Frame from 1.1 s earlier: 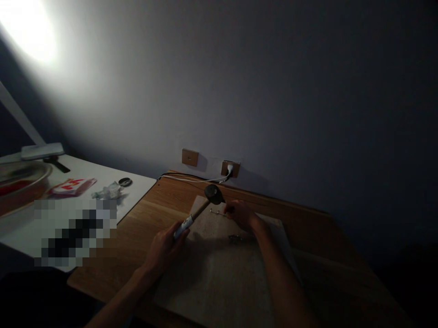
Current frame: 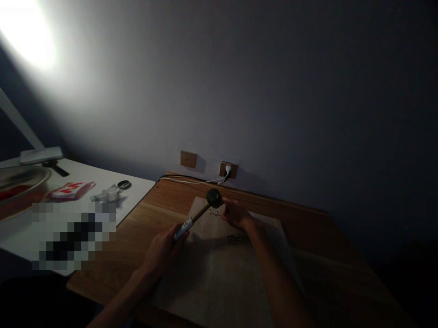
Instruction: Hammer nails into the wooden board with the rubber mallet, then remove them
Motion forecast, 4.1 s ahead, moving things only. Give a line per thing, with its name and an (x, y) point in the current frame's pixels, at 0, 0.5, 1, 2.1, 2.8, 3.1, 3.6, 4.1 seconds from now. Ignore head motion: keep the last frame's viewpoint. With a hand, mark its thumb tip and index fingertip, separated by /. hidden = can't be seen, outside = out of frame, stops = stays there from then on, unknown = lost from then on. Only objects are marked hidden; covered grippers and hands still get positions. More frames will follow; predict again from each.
rubber mallet: (199, 214) (205, 217) (206, 216) (200, 209) (203, 211) (207, 214) (215, 218) (212, 215)
left hand: (185, 233)/(188, 230) (190, 234)/(191, 232) (192, 233)/(194, 230) (190, 229)/(190, 229) (191, 230)/(192, 227) (194, 232)/(195, 230) (201, 234)/(201, 232) (200, 231)/(201, 229)
right hand: (224, 216)/(217, 207) (228, 219)/(224, 207) (240, 213)/(234, 204) (230, 215)/(227, 212) (230, 217)/(227, 209) (229, 217)/(228, 208) (238, 219)/(237, 211) (241, 218)/(240, 218)

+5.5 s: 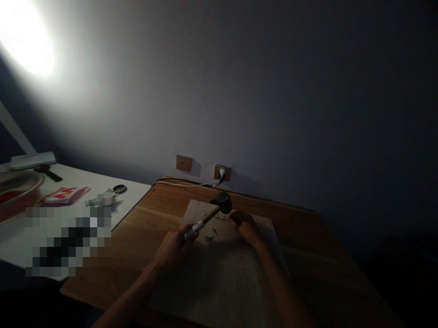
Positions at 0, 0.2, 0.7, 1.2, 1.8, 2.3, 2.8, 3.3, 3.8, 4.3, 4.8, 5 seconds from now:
rubber mallet: (208, 218) (208, 218) (212, 220) (215, 216) (217, 214) (218, 215) (218, 215) (224, 220) (215, 205) (217, 207) (220, 210) (220, 211)
left hand: (196, 233)/(197, 231) (196, 233)/(197, 232) (200, 234)/(201, 233) (203, 229)/(203, 228) (204, 228)/(204, 228) (205, 229)/(205, 229) (205, 229)/(205, 230) (209, 232)/(209, 231) (206, 221)/(204, 219) (206, 223)/(205, 221) (208, 226)/(207, 223) (208, 226)/(208, 224)
right hand: (232, 220)/(228, 219) (232, 220)/(228, 215) (230, 220)/(229, 210) (239, 236)/(236, 226) (247, 220)/(245, 213) (242, 223)/(239, 211) (240, 222)/(240, 211) (239, 223)/(241, 208) (224, 227)/(219, 222) (232, 228)/(227, 226) (247, 222)/(242, 218) (247, 224)/(242, 220)

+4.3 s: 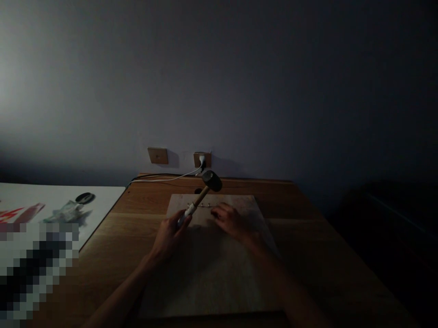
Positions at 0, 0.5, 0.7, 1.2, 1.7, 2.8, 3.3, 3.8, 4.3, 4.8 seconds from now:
rubber mallet: (200, 198) (204, 200) (204, 201) (216, 206) (207, 201) (206, 202) (209, 203) (226, 206) (223, 227) (226, 242)
small metal nail: hidden hidden hidden hidden hidden (241, 204) (240, 205) (244, 204) (248, 203) (252, 203)
left hand: (190, 217)/(190, 214) (192, 219)/(193, 215) (193, 219)/(193, 216) (203, 220)/(203, 220) (198, 217)/(197, 214) (196, 219)/(196, 213) (197, 220)/(197, 217) (216, 217)/(216, 217) (194, 248)/(207, 231) (193, 272)/(207, 252)
right hand: (218, 214)/(213, 214) (233, 205)/(228, 202) (233, 206)/(228, 204) (233, 205)/(232, 200) (227, 204)/(230, 191) (242, 205)/(238, 203) (242, 207)/(237, 203) (237, 208)/(243, 190) (256, 202)/(258, 187) (265, 231)/(255, 222)

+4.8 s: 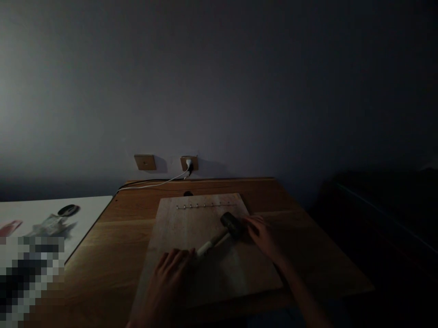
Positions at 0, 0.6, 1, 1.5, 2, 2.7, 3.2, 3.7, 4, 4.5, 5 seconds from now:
square wooden board: (204, 243) (226, 239) (269, 227) (270, 226) (216, 235) (202, 236) stops
left hand: (184, 271)/(196, 250) (177, 257)/(180, 238) (233, 248)/(231, 229) (237, 249)/(241, 232) (171, 241)/(178, 230) (177, 208)/(179, 205) (174, 203)/(182, 205) (186, 194)/(186, 194) (184, 189)/(187, 194) (184, 204)/(186, 206) (189, 196)/(189, 200)
right hand: (249, 225)/(241, 217) (272, 233)/(264, 227) (309, 226)/(304, 222) (319, 232)/(316, 227) (268, 240)/(268, 233) (247, 215)/(247, 218) (224, 200)/(226, 202) (219, 192)/(224, 197) (218, 198)/(219, 198) (211, 198)/(216, 201) (212, 202)/(209, 202)

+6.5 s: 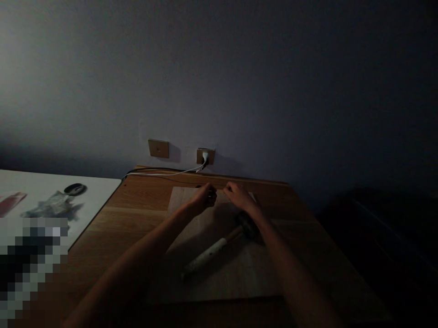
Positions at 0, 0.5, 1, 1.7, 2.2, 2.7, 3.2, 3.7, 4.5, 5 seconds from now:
rubber mallet: (224, 242) (224, 242) (224, 242) (224, 242) (224, 242) (224, 242) (224, 242) (224, 242) (224, 242) (249, 275)
square wooden board: (216, 236) (216, 236) (216, 236) (216, 236) (194, 234) (150, 236) (172, 237) (222, 245) stops
left hand: (215, 187)/(217, 195) (211, 194)/(217, 200) (214, 201)/(210, 210) (182, 233)/(188, 222) (132, 255)/(135, 239) (81, 256)/(90, 241) (112, 258)/(121, 242) (154, 279)/(172, 263) (189, 235)/(199, 231) (200, 232)/(203, 235)
right hand: (224, 189)/(223, 193) (209, 203)/(201, 203) (215, 194)/(207, 186) (271, 239)/(269, 231) (247, 244)/(246, 232) (207, 250)/(204, 235) (226, 241)/(223, 233) (272, 243)/(269, 237) (232, 257)/(227, 241) (242, 266)/(242, 265)

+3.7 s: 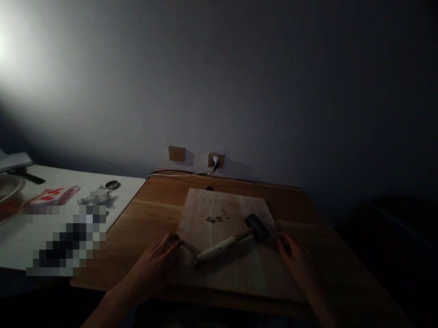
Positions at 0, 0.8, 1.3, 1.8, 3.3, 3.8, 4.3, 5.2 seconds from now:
rubber mallet: (233, 240) (233, 240) (252, 262) (276, 265) (281, 251) stops
left hand: (172, 257)/(186, 246) (201, 226)/(210, 223) (210, 225)/(213, 228) (218, 221)/(220, 221) (251, 206)/(256, 206) (251, 206)/(256, 206) (249, 204)/(254, 203) (251, 204)/(257, 200)
right hand: (278, 239)/(276, 235) (238, 245)/(235, 235) (246, 252)/(247, 254) (269, 253)/(258, 249) (274, 245)/(276, 232) (273, 247)/(277, 235) (273, 247)/(277, 234) (273, 233)/(271, 233)

